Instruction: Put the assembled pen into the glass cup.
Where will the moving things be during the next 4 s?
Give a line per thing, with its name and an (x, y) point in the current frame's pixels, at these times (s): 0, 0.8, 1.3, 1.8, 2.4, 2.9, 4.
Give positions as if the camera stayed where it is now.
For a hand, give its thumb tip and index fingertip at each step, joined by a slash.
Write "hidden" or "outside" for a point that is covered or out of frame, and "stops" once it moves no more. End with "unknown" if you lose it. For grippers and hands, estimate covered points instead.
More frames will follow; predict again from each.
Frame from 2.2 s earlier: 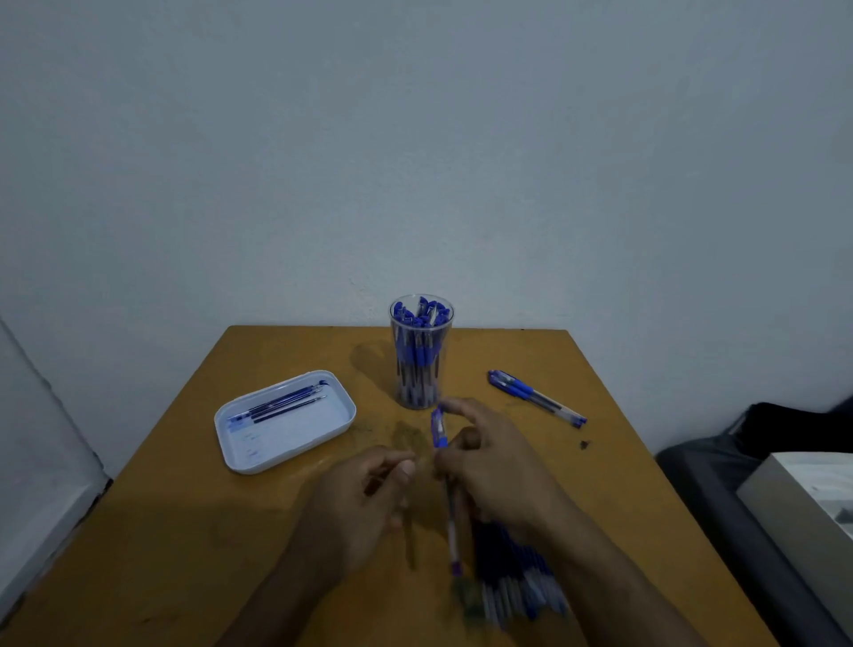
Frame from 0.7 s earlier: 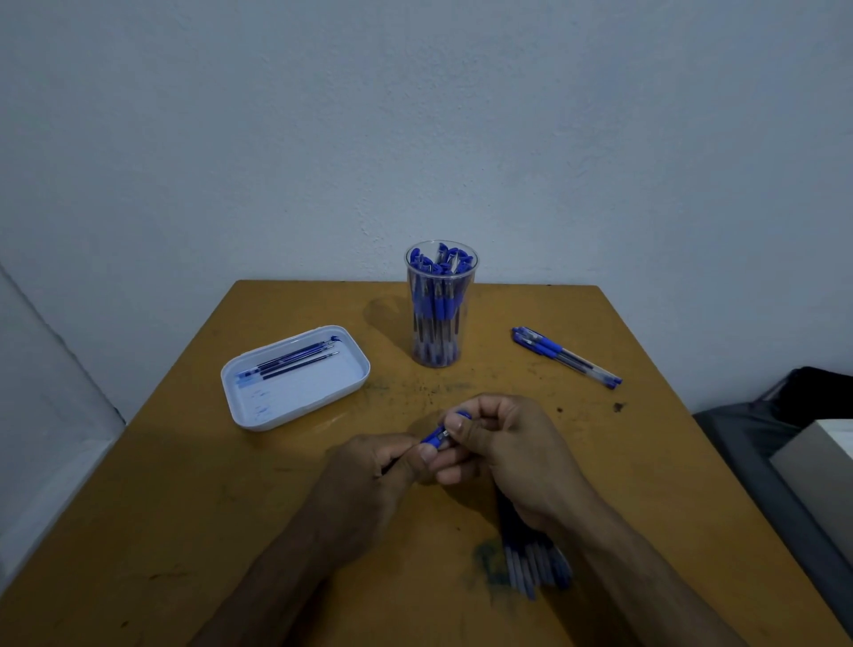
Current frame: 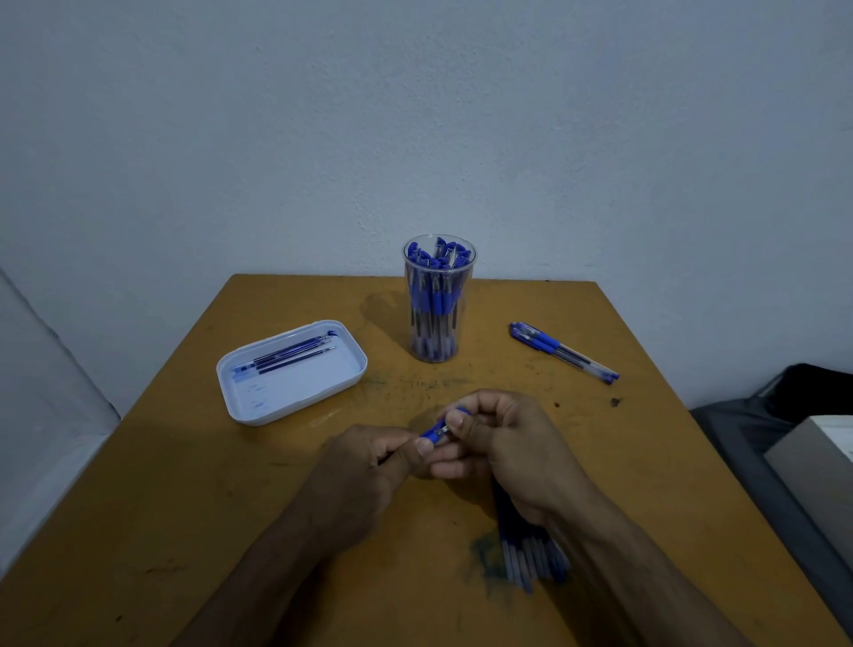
blue gel pen: (424, 442) (394, 408) (400, 413) (421, 447) (421, 440) (421, 438) (418, 428)
clear and blue pen cap: (450, 422) (439, 444) (432, 442) (439, 447) stops
metal pen tip cone: hidden (408, 387) (417, 392) (448, 427) (445, 423) (447, 419) (466, 391)
left hand: (430, 438)/(439, 473) (394, 412)/(413, 414) (403, 418)/(421, 414) (439, 455)/(442, 435) (431, 449)/(439, 435) (433, 447)/(440, 433) (422, 435)/(429, 417)
right hand: (450, 413)/(442, 421) (434, 431)/(429, 434) (444, 425)/(433, 423) (447, 396)/(455, 439) (440, 404)/(448, 426) (450, 404)/(454, 422) (466, 387)/(462, 389)

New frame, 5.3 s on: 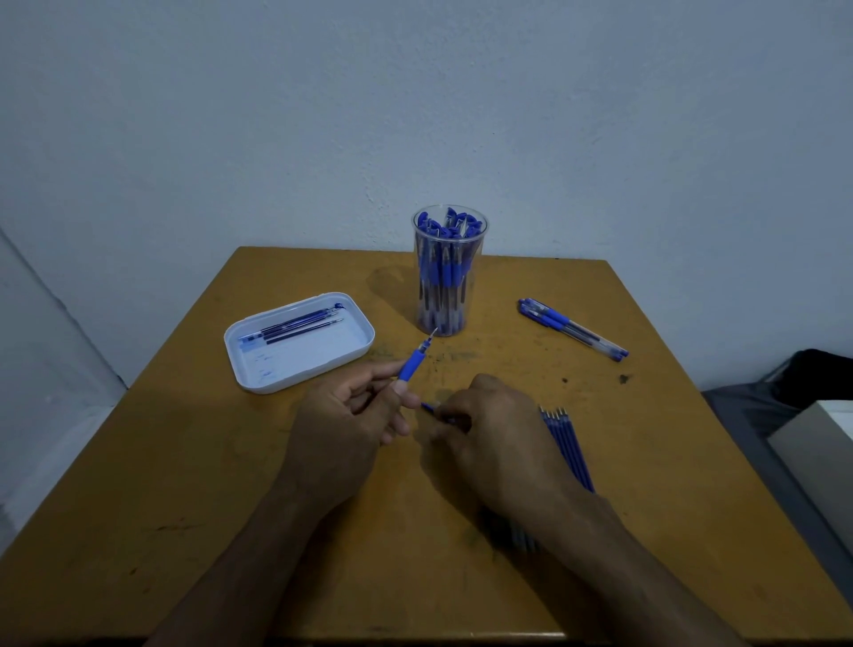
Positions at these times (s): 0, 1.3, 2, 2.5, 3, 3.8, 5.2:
blue gel pen: (408, 370) (427, 394) (432, 397) (433, 397) (409, 376) (157, 323) (426, 370)
blue ink refill: (429, 339) (538, 424) (545, 477) (545, 478) hidden hidden hidden
blue ink refill: (300, 332) (300, 332) (300, 332) (300, 332) (300, 332) (282, 336) (503, 334)
left hand: (398, 384)/(410, 362) (416, 401)/(430, 379) (419, 404)/(433, 384) (419, 406)/(433, 384) (397, 383)/(409, 365) (152, 331)/(153, 324) (411, 378)/(427, 364)
right hand: (433, 412)/(431, 403) (520, 386)/(513, 382) (532, 425)/(527, 432) (531, 424)/(525, 429) (505, 411)/(500, 407) (298, 324)/(293, 324) (490, 340)/(474, 350)

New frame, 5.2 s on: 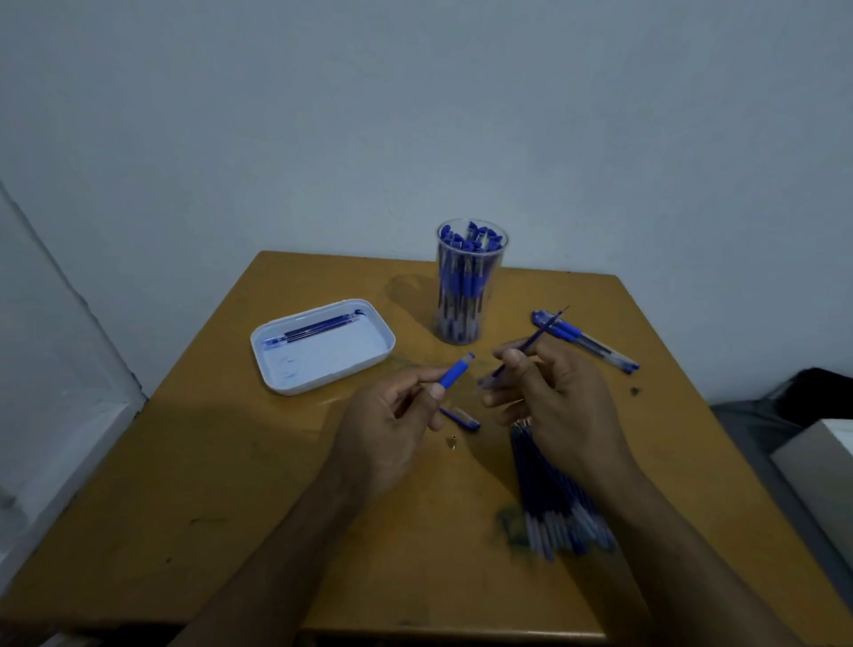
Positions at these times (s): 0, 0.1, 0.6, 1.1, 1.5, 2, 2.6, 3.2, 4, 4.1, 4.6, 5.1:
blue gel pen: (449, 378) (456, 384) (464, 396) (466, 395) (468, 399) (449, 377) (462, 395) (468, 403) stops
metal pen tip cone: (452, 443) (452, 443) (452, 443) (452, 443) (452, 443) (480, 407) (517, 360) (497, 385) stops
blue ink refill: (525, 345) (541, 338) (559, 338) (555, 339) (502, 380) (472, 352) (491, 374) hidden hidden hidden hidden hidden
left hand: (435, 384)/(451, 371) (443, 393)/(458, 378) (450, 404)/(466, 387) (449, 405)/(466, 387) (452, 407)/(470, 390) (438, 388)/(451, 373) (448, 402)/(462, 387) (453, 411)/(469, 392) (453, 410)/(469, 388) (453, 411)/(469, 388) (454, 413)/(469, 389) (451, 412)/(461, 384)
right hand: (513, 351)/(497, 360) (529, 342)/(516, 357) (547, 337)/(532, 352) (544, 340)/(525, 354) (509, 359)/(503, 379) (446, 431)/(443, 424) (521, 362)/(510, 356) (503, 380)/(493, 382) (500, 379)/(495, 380) (499, 372)/(501, 392) (497, 385)/(494, 380) (497, 380)/(495, 387)

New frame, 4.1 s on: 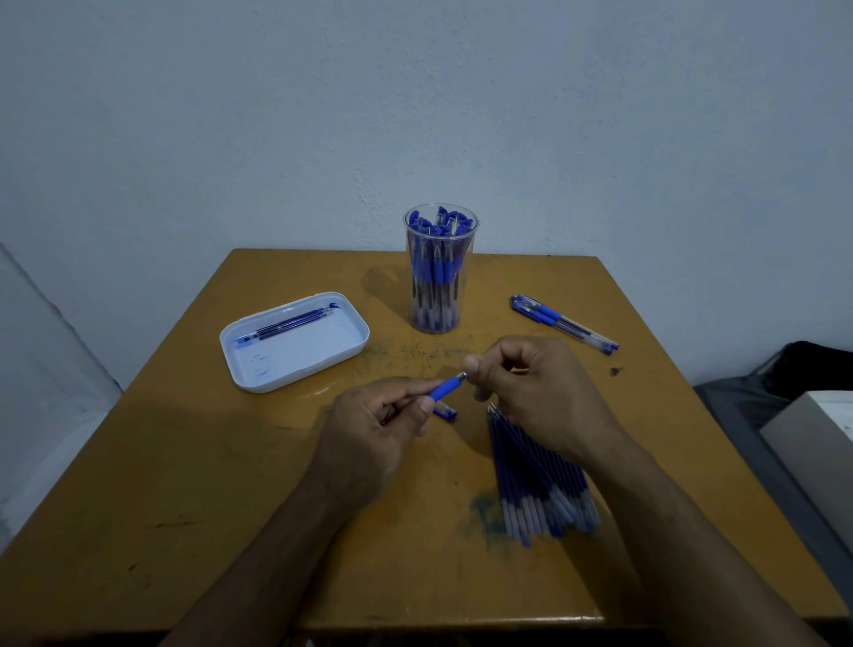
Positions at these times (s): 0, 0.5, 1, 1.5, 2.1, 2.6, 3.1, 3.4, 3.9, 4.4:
blue gel pen: (441, 391) (439, 392) (436, 391) (398, 357) (430, 379) (436, 384) (439, 380) (432, 382) (430, 381) (501, 217)
clear and blue pen cap: (444, 411) (444, 411) (444, 411) (425, 407) (497, 340) (480, 354) (473, 355) (465, 357) (462, 354) (535, 174)
metal pen tip cone: (465, 374) (468, 373) (464, 375) (418, 326) (456, 354) (464, 362) hidden hidden hidden hidden
left hand: (425, 400)/(440, 375) (426, 402)/(440, 377) (423, 401)/(432, 372) (391, 371)/(395, 349) (419, 391)/(429, 365) (424, 396)/(432, 366) (428, 394)/(436, 362) (421, 396)/(429, 365) (421, 393)/(427, 361) (445, 381)/(442, 336)
right hand: (468, 358)/(471, 378) (467, 371)/(464, 366) (468, 365)/(466, 373) (429, 406)/(434, 396) (486, 342)/(485, 313) (478, 353)/(484, 329) (470, 359)/(479, 336) (462, 360)/(471, 336) (442, 367)/(469, 328) (520, 193)/(546, 140)

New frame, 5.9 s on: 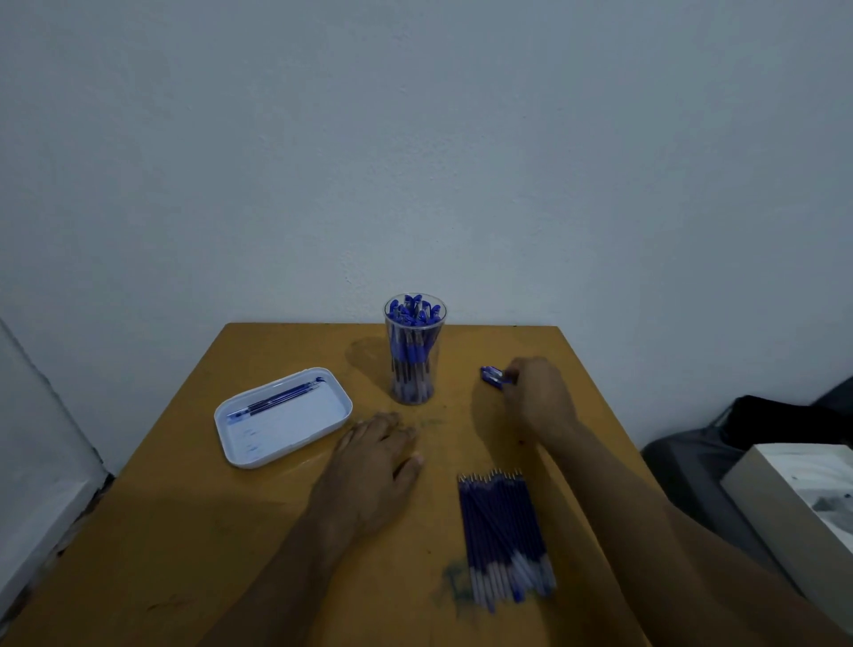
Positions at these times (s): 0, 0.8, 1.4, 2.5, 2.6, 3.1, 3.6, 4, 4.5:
blue gel pen: (504, 383) (516, 386) (447, 480) (407, 481) (407, 482) (408, 484) (378, 455) (380, 458) (393, 471)
clear and blue pen cap: hidden hidden (453, 423) (428, 454) (429, 455) (431, 455) (432, 443) (407, 482) (416, 492)
metal pen tip cone: hidden hidden hidden hidden hidden hidden (388, 428) (390, 430) (410, 446)
left hand: (420, 449)/(415, 418) (422, 449)/(416, 418) (424, 459)/(438, 452) (408, 472)/(424, 487) (407, 473)/(423, 489) (408, 469)/(419, 490) (376, 444)/(397, 435) (378, 446)/(399, 439) (400, 465)/(413, 480)
right hand: (518, 382)/(511, 380) (523, 385)/(522, 381) (431, 444)/(446, 404) (423, 451)/(422, 455) (423, 451)/(423, 455) (425, 450)/(425, 455) (427, 433)/(424, 428) (397, 472)/(402, 472) (423, 421)/(424, 457)

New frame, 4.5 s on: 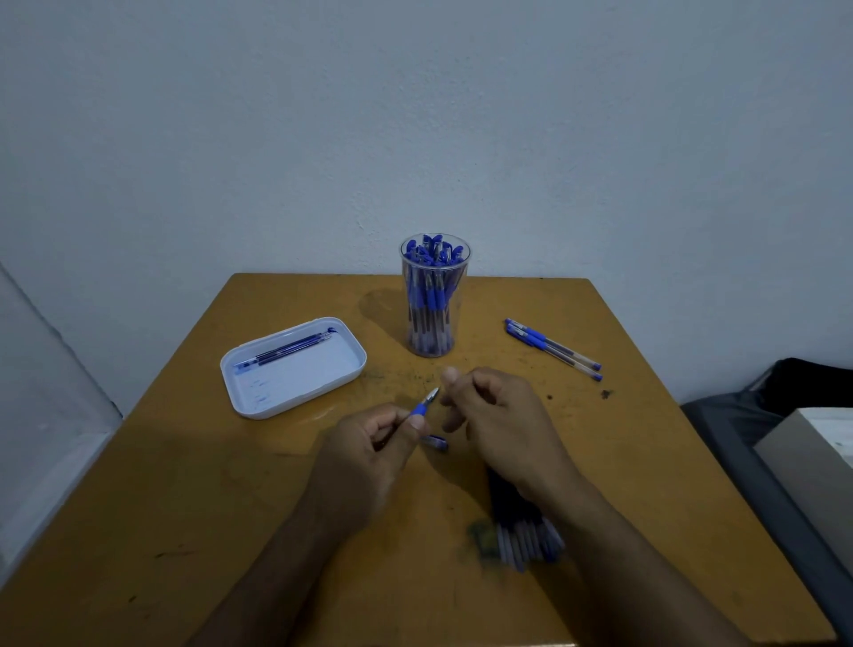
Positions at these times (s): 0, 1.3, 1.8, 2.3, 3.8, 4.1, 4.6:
metal pen tip cone: (432, 395) (441, 410) (447, 404) (446, 401) (423, 468) stops
blue ink refill: hidden hidden hidden hidden (445, 398) (452, 387) (463, 381)
left hand: (420, 416)/(434, 433) (429, 424)/(444, 438) (433, 422)/(444, 436) (428, 425)/(442, 435) (415, 428)/(426, 405) (412, 424)/(422, 403) (407, 424)/(418, 404)
right hand: (446, 368)/(446, 409) (443, 397)/(446, 411) (442, 405)/(438, 396) (446, 398)/(447, 404) (453, 387)/(442, 384) (446, 391)/(439, 388) (474, 373)/(467, 367)

